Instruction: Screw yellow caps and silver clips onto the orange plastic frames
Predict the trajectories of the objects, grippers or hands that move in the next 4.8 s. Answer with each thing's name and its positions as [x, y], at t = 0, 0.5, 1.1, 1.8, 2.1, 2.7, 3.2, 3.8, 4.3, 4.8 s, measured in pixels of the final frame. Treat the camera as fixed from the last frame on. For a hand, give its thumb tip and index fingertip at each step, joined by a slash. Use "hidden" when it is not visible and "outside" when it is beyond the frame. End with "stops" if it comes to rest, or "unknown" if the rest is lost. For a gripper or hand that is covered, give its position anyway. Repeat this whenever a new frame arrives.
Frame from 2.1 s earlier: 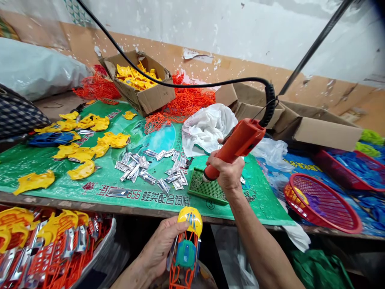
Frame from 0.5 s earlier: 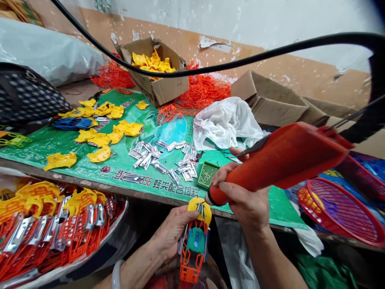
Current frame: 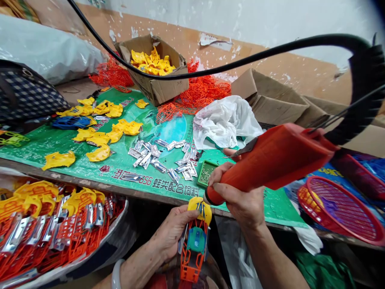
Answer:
red electric screwdriver: [272, 161] [272, 162] [272, 163] [280, 163] [278, 144] [261, 143] [254, 144] [301, 154] [301, 178] [299, 178]
right hand: [214, 184]/[220, 180] [214, 184]/[220, 186] [214, 184]/[220, 178] [222, 179]/[230, 172] [234, 156]/[239, 156] [224, 153]/[228, 153] [219, 154]/[226, 150] [240, 172]/[251, 156] [232, 193]/[247, 165] [229, 194]/[240, 174]

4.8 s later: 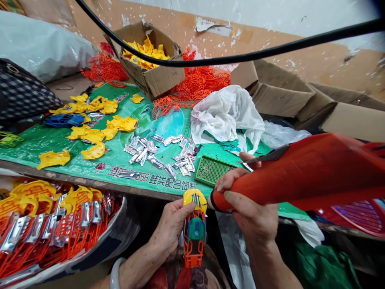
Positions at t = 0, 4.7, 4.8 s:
red electric screwdriver: [301, 173] [275, 81] [281, 78]
right hand: [224, 190]/[236, 169] [276, 95]/[266, 99] [298, 85]/[277, 87]

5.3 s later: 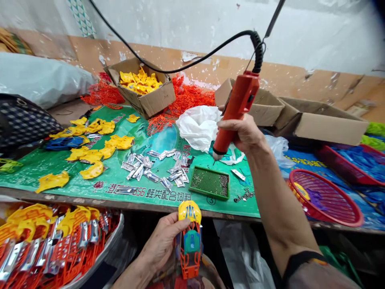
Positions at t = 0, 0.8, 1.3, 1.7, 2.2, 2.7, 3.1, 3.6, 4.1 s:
red electric screwdriver: [236, 114] [232, 144] [230, 145] [229, 146] [244, 143] [235, 168] [229, 170] [226, 175] [218, 177]
right hand: [218, 124]/[221, 111] [210, 153]/[210, 146] [208, 154]/[211, 145] [206, 155]/[210, 149] [212, 157]/[220, 136] [197, 188]/[205, 159] [192, 190]/[197, 173] [187, 195]/[192, 186] [180, 195]/[186, 170]

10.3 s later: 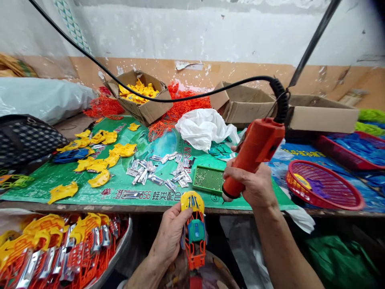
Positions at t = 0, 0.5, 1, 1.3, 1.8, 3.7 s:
red electric screwdriver: [253, 157] [251, 151] [242, 136] [245, 128] [231, 103] hidden
orange toy car frame with yellow cap: [195, 230] [198, 228] [181, 212] [185, 218] [186, 212] [151, 246]
left hand: [196, 207]/[197, 205] [199, 209]/[203, 210] [190, 230]/[202, 218] [196, 244]/[207, 227] [197, 238]/[207, 222] [139, 236]/[145, 229]
right hand: [224, 168]/[229, 167] [226, 161]/[233, 156] [219, 147]/[228, 143] [222, 148]/[230, 141] [222, 212]/[217, 194] [153, 247]/[165, 202]

